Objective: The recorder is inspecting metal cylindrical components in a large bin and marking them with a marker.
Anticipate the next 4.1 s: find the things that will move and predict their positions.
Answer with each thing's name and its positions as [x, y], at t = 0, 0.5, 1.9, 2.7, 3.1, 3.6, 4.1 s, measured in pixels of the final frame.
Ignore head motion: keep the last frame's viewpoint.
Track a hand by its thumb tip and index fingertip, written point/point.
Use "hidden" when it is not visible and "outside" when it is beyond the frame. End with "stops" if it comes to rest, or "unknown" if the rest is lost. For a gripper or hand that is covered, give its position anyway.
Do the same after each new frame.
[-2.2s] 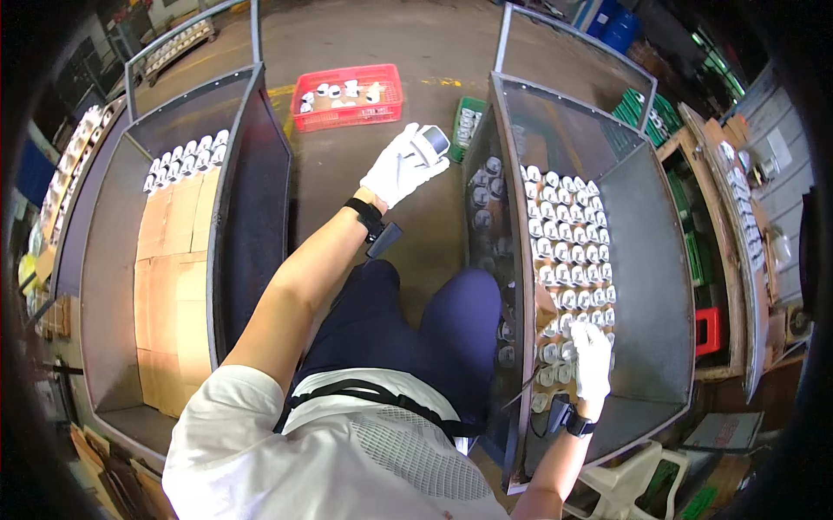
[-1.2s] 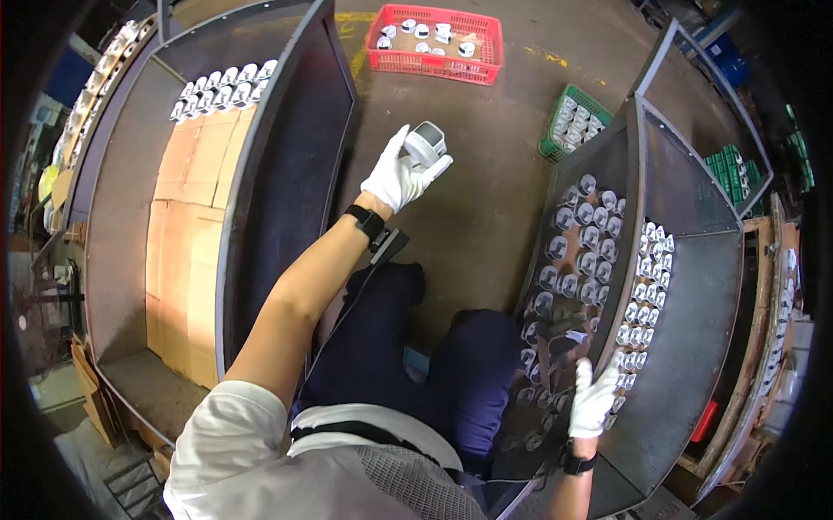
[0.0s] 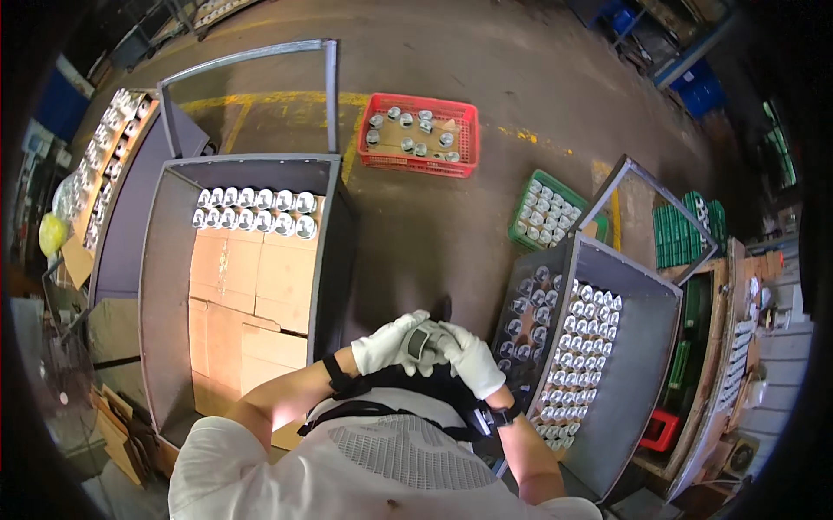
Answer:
silver metal piston: [422, 343] [521, 257] [603, 145] [589, 160] [545, 229] [552, 260] [553, 264]
left hand: [424, 314]/[442, 341] [517, 250]/[512, 235] [601, 137]/[601, 140] [596, 152]/[594, 158] [551, 124]/[549, 128] [522, 90]/[513, 90] [501, 92]/[493, 91]
right hand: [442, 343]/[441, 327] [531, 259]/[531, 260] [664, 171]/[671, 174] [588, 168]/[583, 172] [546, 230]/[540, 232] [554, 263]/[550, 266] [557, 266]/[557, 268]

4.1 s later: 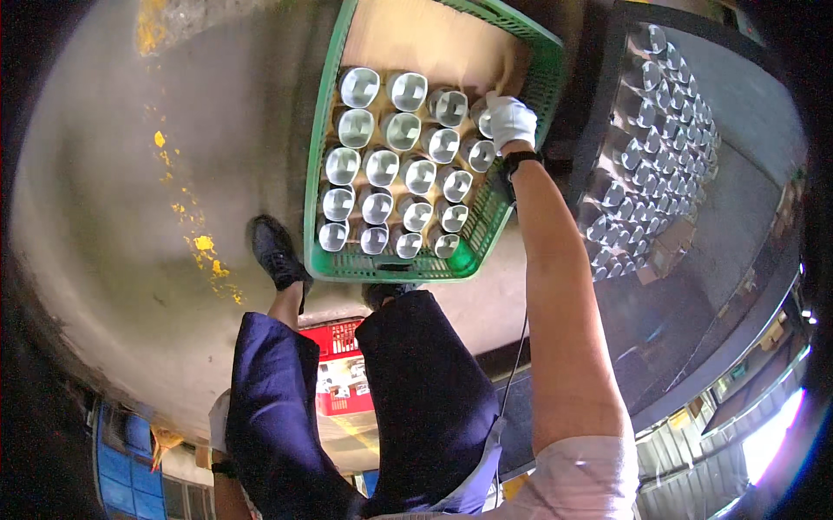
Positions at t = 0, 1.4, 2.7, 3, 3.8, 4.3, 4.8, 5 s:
silver metal piston: hidden hidden hidden hidden [675, 188] [681, 189] [730, 272] [726, 288]
left hand: [230, 398]/[228, 389] outside outside outside [698, 324]/[703, 319] [701, 324]/[704, 324] [712, 319]/[713, 309] [717, 306]/[717, 292]
right hand: [492, 108]/[492, 103] [479, 453]/[481, 451] [694, 366]/[694, 358] [719, 321]/[717, 315] [672, 199]/[675, 190] [679, 192]/[679, 186] [729, 266]/[732, 259] [725, 281]/[728, 273]

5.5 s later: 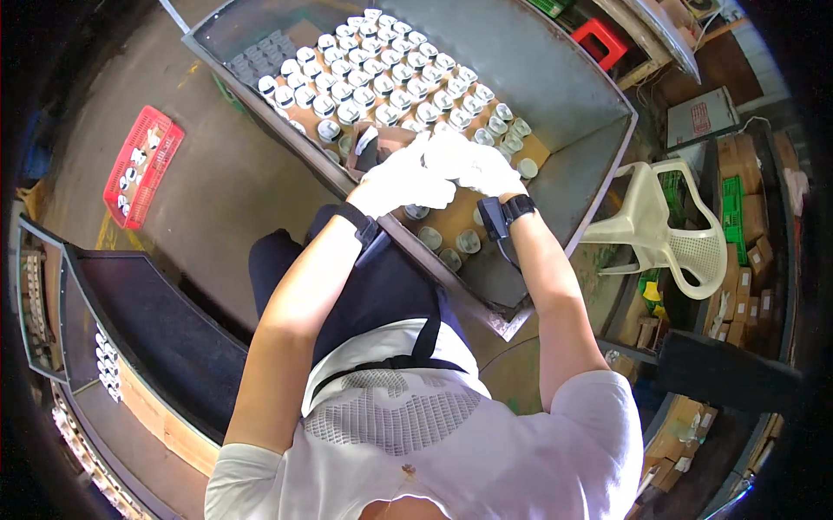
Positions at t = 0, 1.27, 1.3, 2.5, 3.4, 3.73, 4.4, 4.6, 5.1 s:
silver metal piston: [444, 153] [428, 161] [428, 160] [446, 164] [448, 221] stops
silver metal piston: [485, 174] [485, 174] [485, 174] [485, 174] [485, 174] [479, 173] [470, 110] [473, 102] [453, 148]
left hand: [444, 176]/[444, 148] [438, 185]/[435, 148] [439, 185]/[435, 146] [401, 155]/[406, 133] [380, 160]/[387, 143] [382, 164]/[386, 144] [382, 160]/[380, 155] [381, 157]/[383, 149] [450, 177]/[455, 155]
right hand: [457, 173]/[451, 155] [445, 151]/[431, 148] [445, 149]/[429, 147] [455, 160]/[455, 165] [467, 196]/[469, 197] [484, 185]/[486, 184] [477, 131]/[475, 124] [477, 127]/[475, 114] [468, 160]/[459, 149]

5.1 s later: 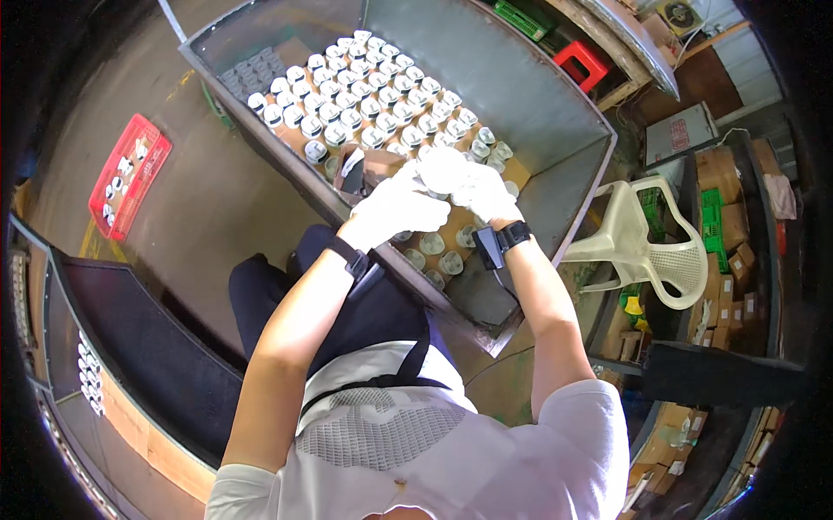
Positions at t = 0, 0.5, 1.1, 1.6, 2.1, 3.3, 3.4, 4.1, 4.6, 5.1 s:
silver metal piston: [442, 170] [425, 181] [420, 183] [420, 180] [416, 179] [460, 230] [459, 231] [445, 221] stops
silver metal piston: [481, 176] [481, 176] [481, 176] [481, 176] [481, 176] [481, 176] [481, 176] [482, 179] [470, 143] [459, 130]
left hand: [439, 199]/[443, 178] [429, 210]/[416, 167] [433, 211]/[426, 171] [433, 207]/[422, 164] [425, 193]/[419, 161] [379, 190]/[391, 170] [379, 191]/[391, 170] [374, 207]/[393, 169] [382, 199]/[388, 174] [385, 185]/[388, 171]
right hand: [455, 182]/[446, 172] [438, 197]/[433, 185] [444, 184]/[434, 182] [475, 153]/[458, 149] [464, 169]/[450, 176] [457, 229]/[459, 232] [455, 230]/[457, 233] [481, 189]/[480, 188] [464, 171]/[467, 165] [464, 158]/[460, 144]

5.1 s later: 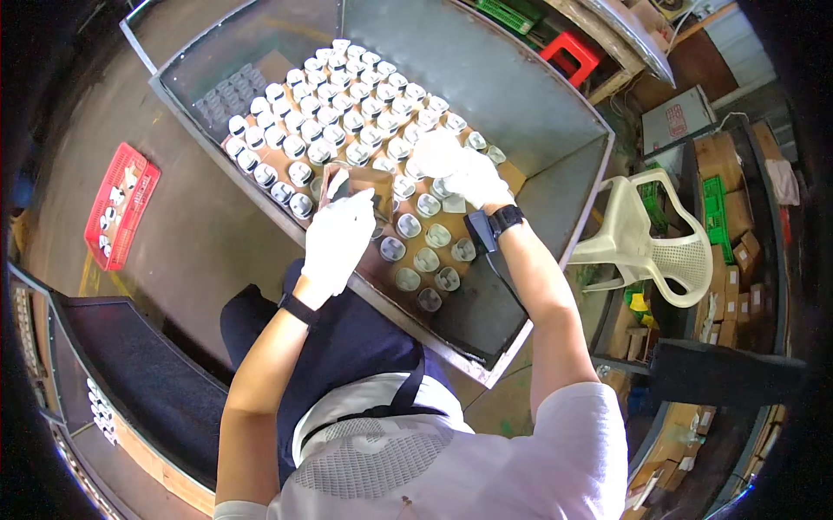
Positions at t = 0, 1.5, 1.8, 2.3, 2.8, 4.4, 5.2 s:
silver metal piston: [436, 152] [371, 288] [375, 264] [402, 213] [502, 154] [496, 191] [507, 194]
left hand: [363, 218]/[365, 201] [421, 245]/[407, 206] [417, 242]/[415, 215] [402, 231]/[404, 196] [387, 244]/[389, 215] [380, 277]/[395, 235] [382, 279]/[394, 240]
right hand: [447, 175]/[442, 160] [422, 204]/[411, 200] [429, 192]/[418, 185] [417, 194]/[410, 194] [501, 151]/[501, 160] [492, 204]/[502, 197] [478, 189]/[486, 172]

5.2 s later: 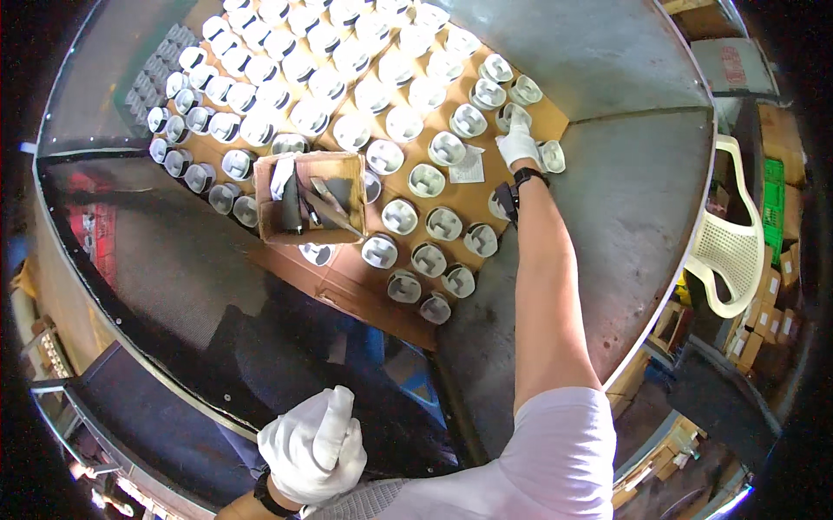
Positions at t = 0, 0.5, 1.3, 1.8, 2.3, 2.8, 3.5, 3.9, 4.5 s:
silver metal piston: [513, 120] [512, 120] [426, 105] [403, 220] [371, 356] [365, 382] [360, 401] [341, 439] [359, 410]
left hand: [343, 427]/[348, 391] [348, 429]/[348, 385] [355, 401]/[348, 382] [343, 383]/[343, 345] [414, 377]/[410, 351] [408, 402]/[396, 340] [403, 413]/[372, 369] [392, 451]/[375, 413] [310, 393]/[322, 334]
right hand: [503, 136]/[516, 111] [511, 114]/[508, 117] [447, 122]/[443, 105] [425, 234]/[414, 199] [418, 365]/[406, 337] [406, 390]/[397, 359] [438, 364]/[403, 320] [458, 359]/[426, 320] [407, 409]/[365, 395]

